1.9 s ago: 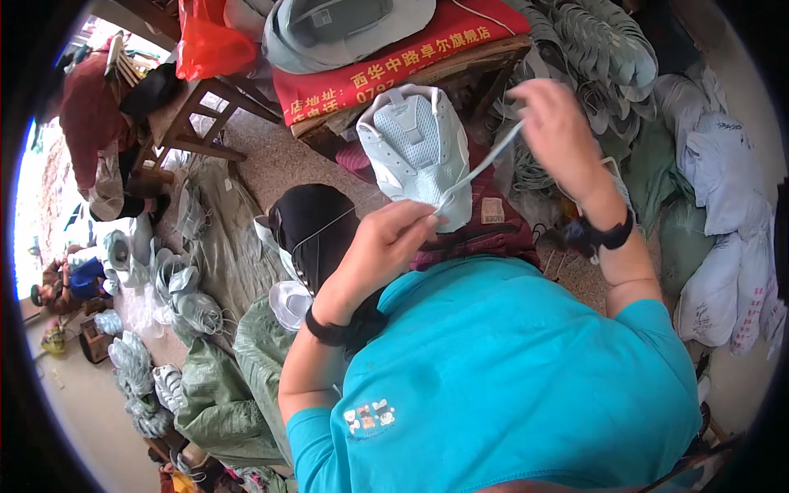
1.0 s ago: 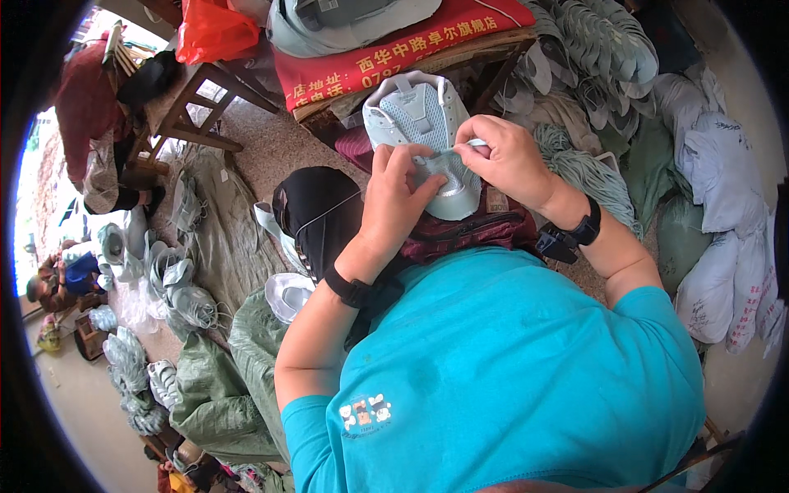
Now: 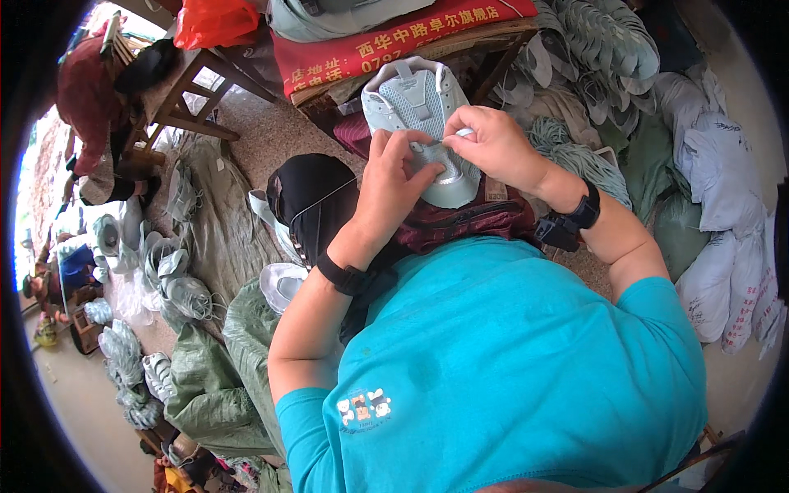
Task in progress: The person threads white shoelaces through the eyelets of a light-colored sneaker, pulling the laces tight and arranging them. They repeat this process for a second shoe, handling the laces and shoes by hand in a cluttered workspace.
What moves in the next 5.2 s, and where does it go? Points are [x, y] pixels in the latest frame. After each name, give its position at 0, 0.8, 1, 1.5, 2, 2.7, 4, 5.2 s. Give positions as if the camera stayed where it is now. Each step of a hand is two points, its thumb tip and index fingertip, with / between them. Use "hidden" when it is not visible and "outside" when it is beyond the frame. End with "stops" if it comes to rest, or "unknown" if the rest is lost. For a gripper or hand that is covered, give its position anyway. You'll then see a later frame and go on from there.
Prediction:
pale flat shoelace: [440, 142] [440, 144] [434, 142] [434, 145] [426, 153] [427, 143] [422, 135] [435, 137]
left hand: [438, 170]/[428, 140] [436, 173]/[429, 144] [436, 172]/[424, 143] [434, 170]/[423, 144] [432, 164]/[419, 137] [433, 170]/[413, 140] [185, 294]/[184, 291] [409, 148]/[409, 165]
right hand: [450, 139]/[454, 133] [447, 144]/[449, 135] [440, 146]/[440, 137] [441, 144]/[444, 134] [423, 158]/[427, 147] [435, 141]/[437, 130] [546, 127]/[546, 130] [487, 115]/[477, 120]

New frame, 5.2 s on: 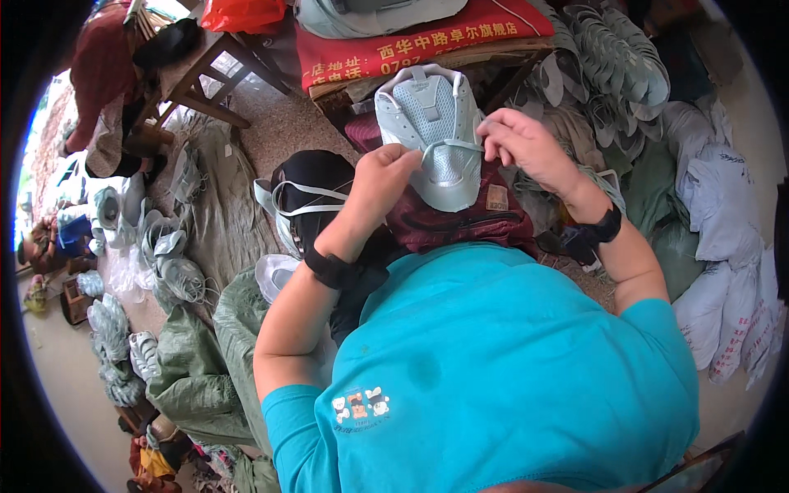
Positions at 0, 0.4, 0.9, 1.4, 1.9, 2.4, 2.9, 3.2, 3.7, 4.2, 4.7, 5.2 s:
light blue sneaker upper: [432, 136] [438, 136] [449, 128] [454, 112] [443, 101] [437, 133] [425, 137] [424, 127] [424, 134] [429, 137] [423, 130] [438, 144]
pale flat shoelace: [444, 144] [450, 141] [424, 174] [330, 165] [369, 148] [426, 125] [426, 117] [475, 92] [411, 122] [416, 142] [400, 116] [386, 63]
left hand: [417, 152]/[416, 168] [420, 152]/[418, 131] [433, 160]/[423, 146] [447, 121]/[439, 117] [505, 92]/[496, 89] [409, 89]/[395, 67] [413, 84]/[425, 64] [451, 170]/[473, 185] [345, 59]/[375, 100] [362, 73]/[392, 104] [318, 21]/[343, 53] [402, 58]/[425, 88]
right hand: [496, 127]/[486, 131] [468, 141]/[479, 150] [479, 135]/[463, 119] [499, 117]/[485, 100] [490, 95]/[484, 97] [432, 73]/[428, 77] [408, 22]/[399, 19] unknown

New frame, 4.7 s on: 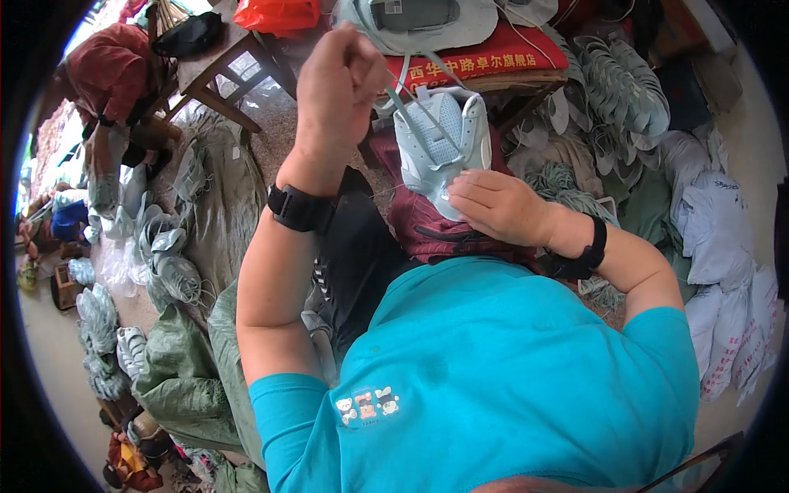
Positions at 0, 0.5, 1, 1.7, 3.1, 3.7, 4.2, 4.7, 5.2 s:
light blue sneaker upper: [444, 150] [455, 164] [442, 159] [440, 163] [453, 154] stops
pale flat shoelace: [432, 136] [417, 83] [401, 77] [404, 68] [455, 145] [453, 150] [455, 154] stops
left hand: [361, 33]/[384, 69] [433, 79]/[450, 110] [393, 83]/[420, 106] [401, 78]/[430, 103] [212, 119]/[216, 123] [186, 164]/[192, 150] [412, 151]/[421, 154] [420, 156]/[421, 169] [423, 164]/[418, 173]
right hand: [468, 213]/[458, 202] [461, 119]/[462, 92] [456, 169]/[455, 161] [444, 169]/[456, 161] [580, 74]/[588, 94] [647, 127]/[642, 125] [490, 143]/[484, 154] [486, 146]/[489, 156] [482, 156]/[486, 150]

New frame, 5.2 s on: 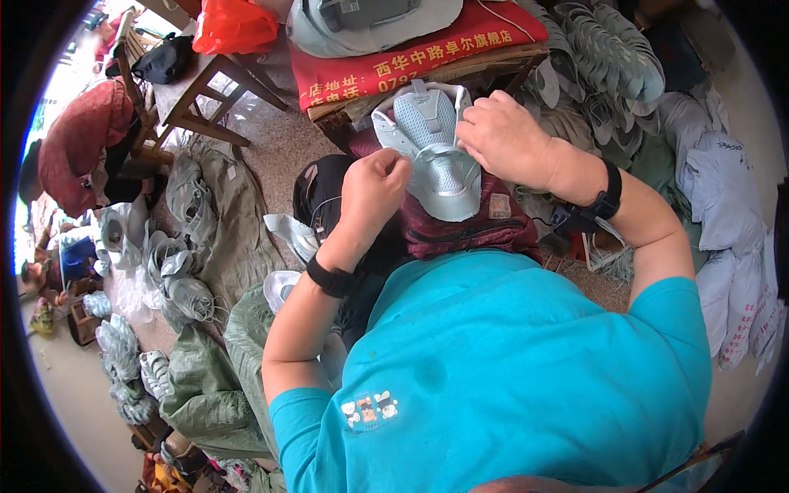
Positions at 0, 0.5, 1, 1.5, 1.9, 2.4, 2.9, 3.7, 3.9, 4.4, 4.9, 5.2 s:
light blue sneaker upper: [432, 150] [433, 146] [435, 144] [425, 151] [431, 168] [433, 146] [433, 148] [436, 150] [433, 150] [423, 155] [430, 148] [430, 148]
pale flat shoelace: [435, 150] [440, 144] [437, 141] [408, 153] [377, 174] [422, 132] [428, 135] [435, 138] [432, 140] [404, 141] [422, 137] [426, 138]
left hand: [406, 161]/[403, 170] [402, 151]/[403, 131] [413, 133]/[401, 140] [382, 110]/[388, 123] [374, 65]/[389, 75] [255, 120]/[265, 113] [403, 154]/[399, 146] [403, 142]/[390, 129] [391, 135]/[385, 133] [311, 142]/[309, 137] [302, 153]/[313, 163] [210, 181]/[216, 175]
right hand: [466, 146]/[469, 139] [470, 140]/[459, 124] [441, 116]/[451, 129] [445, 171]/[455, 169] [361, 129]/[382, 160] outside [448, 119]/[451, 108] [474, 158]/[473, 147] [471, 125]/[471, 117] [442, 140]/[439, 124] [456, 117]/[458, 140] [535, 71]/[510, 71]

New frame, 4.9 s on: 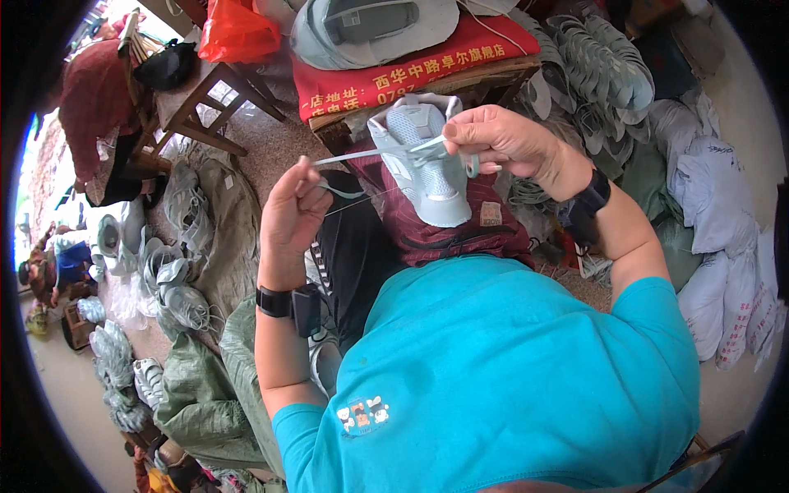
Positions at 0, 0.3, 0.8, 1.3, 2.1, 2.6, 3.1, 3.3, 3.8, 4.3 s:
pale flat shoelace: [419, 149] [423, 150] [425, 155] [426, 159] [432, 157] [422, 163] [445, 154] [427, 156] [422, 162] [433, 161]
left hand: [303, 163]/[313, 174] [211, 189]/[217, 183] [166, 247]/[172, 237] [372, 155]/[376, 152] [394, 158]/[389, 156] [386, 168]/[386, 151] [437, 136]/[433, 142] [417, 101]/[431, 107] [381, 132]/[388, 134] [416, 153]/[411, 142]
right hand: [452, 130]/[454, 152] [527, 85]/[503, 85] [619, 120]/[613, 114] [480, 130]/[472, 128] [471, 143]/[475, 146] [453, 143]/[459, 136] [457, 143]/[465, 138] [441, 144]/[448, 139] [442, 134]/[435, 127] [447, 135]/[444, 132]

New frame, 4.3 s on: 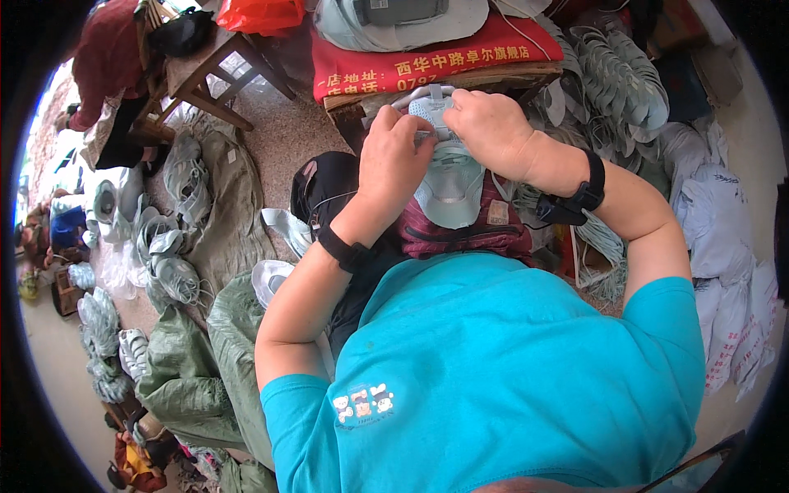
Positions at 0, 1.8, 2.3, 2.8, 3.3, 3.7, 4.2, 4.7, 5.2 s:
pale flat shoelace: [446, 153] [425, 154] [436, 134] [457, 152] [444, 151] [432, 149] [425, 149] [427, 144] [445, 146]
left hand: [430, 143]/[426, 130] [370, 116]/[381, 112] [411, 138]/[410, 133] [428, 140]/[425, 132] [432, 140]/[432, 132] [405, 167]/[402, 154] [403, 169]/[392, 161] [413, 160]/[407, 152] [432, 140]/[425, 137]
right hand: [463, 128]/[461, 125] [419, 123]/[409, 120] [311, 21]/[296, 12] [443, 111]/[440, 101] [455, 138]/[465, 128] [459, 136]/[470, 126] stops

